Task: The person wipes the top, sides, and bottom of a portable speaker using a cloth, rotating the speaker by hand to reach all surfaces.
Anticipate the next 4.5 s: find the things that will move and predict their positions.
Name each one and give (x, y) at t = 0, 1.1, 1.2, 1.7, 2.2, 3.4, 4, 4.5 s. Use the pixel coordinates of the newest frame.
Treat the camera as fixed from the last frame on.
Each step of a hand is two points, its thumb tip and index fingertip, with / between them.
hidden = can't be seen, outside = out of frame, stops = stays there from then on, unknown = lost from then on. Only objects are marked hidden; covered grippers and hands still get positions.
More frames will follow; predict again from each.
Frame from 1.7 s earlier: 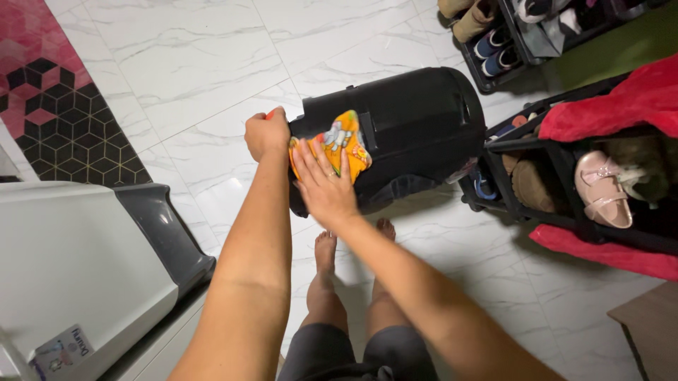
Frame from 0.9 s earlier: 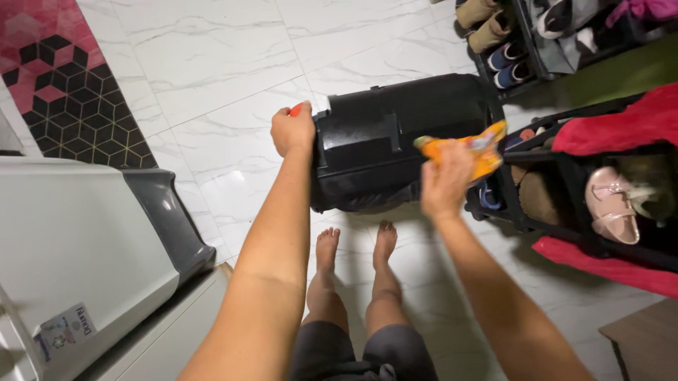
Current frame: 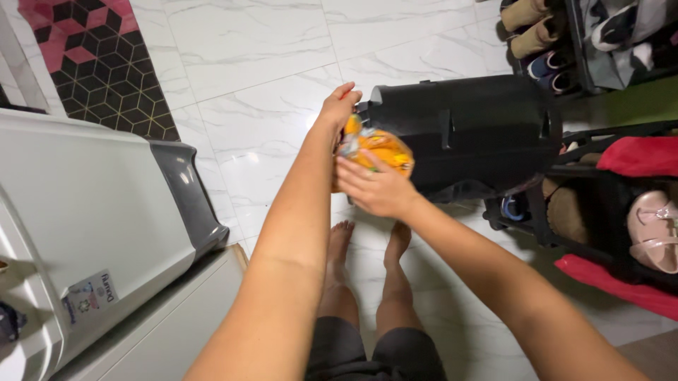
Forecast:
black portable speaker: (453, 138) (433, 136) (438, 137) (430, 137) (429, 149) (449, 123) (451, 122) (446, 121)
orange patterned cloth: (375, 152) (553, 112) (545, 131) (520, 163) (531, 136) (453, 112) (414, 121) (439, 95)
left hand: (359, 95)/(356, 85) (315, 140)/(315, 139) (325, 153)/(330, 152) (322, 153)/(336, 150) (324, 141)/(337, 154) (385, 103)/(340, 90) (379, 101)/(341, 87) (365, 99)/(339, 86)
right hand: (353, 195)/(342, 178) (570, 116)/(538, 122) (571, 122)/(537, 118) (542, 139)/(516, 138) (552, 123)/(524, 143) (438, 109)/(446, 78) (410, 136)/(409, 102) (433, 81)/(445, 59)

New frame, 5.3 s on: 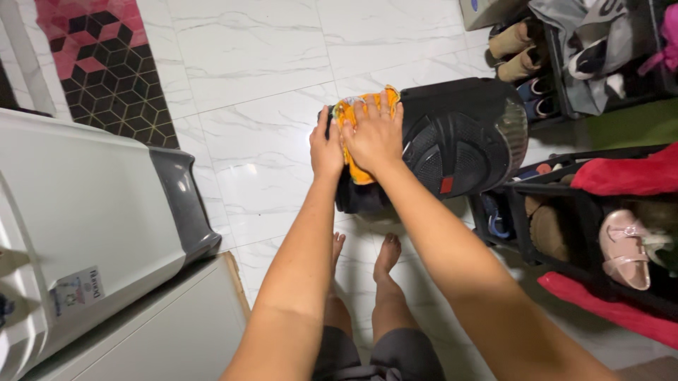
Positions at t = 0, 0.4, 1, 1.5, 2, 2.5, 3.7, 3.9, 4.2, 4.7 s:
orange patterned cloth: (362, 129) (360, 143) (400, 123) (443, 133) (464, 130) (411, 149) (390, 126) (380, 144) (365, 138) (358, 133)
left hand: (335, 125)/(326, 109) (328, 120)/(327, 106) (350, 123)/(323, 109) (344, 119)/(325, 109) (345, 120)/(326, 108) (345, 126)/(327, 113) (342, 128)/(326, 115) (339, 127)/(328, 113) (322, 133)/(328, 114) (326, 123)/(316, 113)
right hand: (346, 125)/(358, 102) (349, 171)/(347, 140) (395, 112)/(404, 94) (437, 131)/(457, 106) (455, 118)/(482, 100) (404, 164)/(408, 135) (356, 128)/(368, 104) (354, 165)/(356, 133) (332, 152)/(333, 126) (332, 129)/(330, 114)

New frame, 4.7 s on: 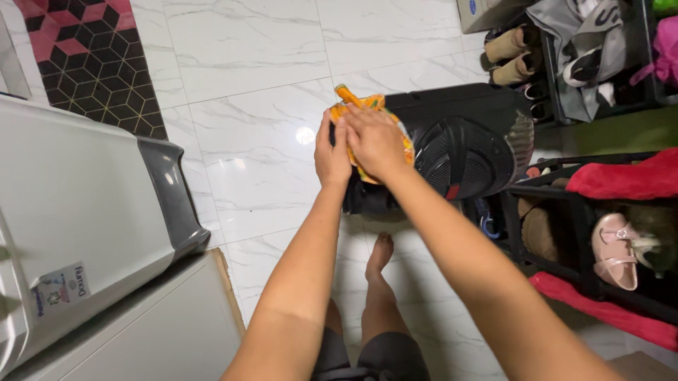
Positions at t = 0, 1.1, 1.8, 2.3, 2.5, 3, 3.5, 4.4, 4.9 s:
orange patterned cloth: (373, 132) (483, 126) (500, 126) (475, 145) (500, 135) (511, 136) (500, 127) (497, 123) (471, 134)
left hand: (341, 121)/(329, 111) (433, 137)/(408, 103) (437, 142)/(412, 103) (432, 142)/(411, 105) (436, 142)/(412, 104) (439, 143)/(414, 105) (437, 144)/(414, 107) (429, 137)/(412, 107) (418, 132)/(403, 105)
right hand: (347, 127)/(345, 112) (475, 118)/(493, 99) (491, 104)/(511, 87) (449, 150)/(472, 123) (494, 128)/(522, 106) (507, 131)/(529, 113) (525, 109)/(522, 114) (494, 107)/(511, 92) (450, 144)/(464, 119)

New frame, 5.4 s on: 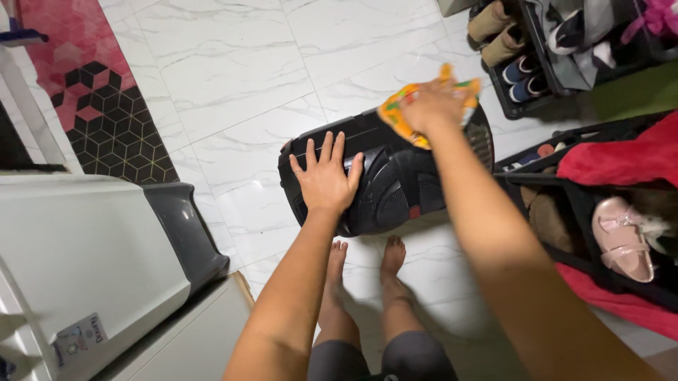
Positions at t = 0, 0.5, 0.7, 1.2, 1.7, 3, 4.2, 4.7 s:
black portable speaker: (387, 167) (388, 164) (390, 160) (391, 160) (391, 162) (391, 164) (405, 165) (395, 159)
orange patterned cloth: (426, 108) (405, 127) (457, 118) (475, 104) (491, 121) (375, 141) (338, 151) (405, 139)
left hand: (360, 157)/(339, 133) (358, 156)/(336, 135) (360, 156)/(337, 134) (364, 156)/(338, 133) (368, 157)/(341, 133) (341, 156)/(326, 143) (346, 212)/(302, 181) (331, 198)/(306, 184)
right hand: (402, 98)/(420, 84) (389, 127)/(392, 112) (460, 109)/(459, 94) (475, 100)/(470, 91) (482, 116)/(486, 108) (360, 168)/(354, 142) (322, 160)/(326, 136) (404, 143)/(406, 122)

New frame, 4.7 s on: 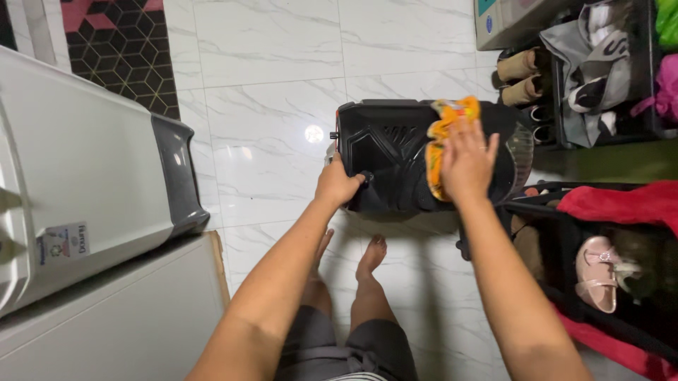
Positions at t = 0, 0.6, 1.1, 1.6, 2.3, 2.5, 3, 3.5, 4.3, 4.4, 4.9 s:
orange patterned cloth: (449, 140) (425, 121) (382, 148) (379, 157) (367, 198) (370, 123) (364, 144) (363, 188) (382, 160) (384, 175) (379, 157)
left hand: (363, 176)/(339, 157) (358, 132)/(324, 135) (363, 112)/(338, 103) (358, 110)/(345, 104) (357, 105)/(344, 101) (355, 106)/(347, 100) (359, 111)/(347, 105) (363, 115)/(345, 106) stops
right hand: (449, 143)/(454, 125) (413, 121)/(425, 100) (369, 184)/(366, 157) (364, 184)/(361, 155) (390, 193)/(384, 177) (371, 153)/(381, 117) (351, 189)/(356, 159) (362, 228)/(356, 206) (364, 180)/(367, 152) (362, 196)/(365, 172) (369, 182)/(367, 158)

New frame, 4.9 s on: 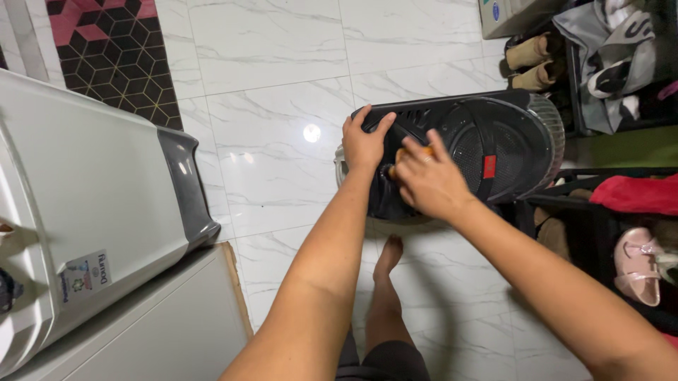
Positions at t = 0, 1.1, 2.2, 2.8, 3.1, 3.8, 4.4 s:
orange patterned cloth: (413, 160) (402, 201) (387, 201) (386, 198) (392, 177) (386, 184) (381, 193)
right hand: (403, 187)/(401, 163) (387, 208)/(388, 191) (386, 204)/(386, 190) (397, 186)/(396, 171) (408, 166)/(406, 154) (392, 166)/(387, 154) (388, 175)/(395, 163)

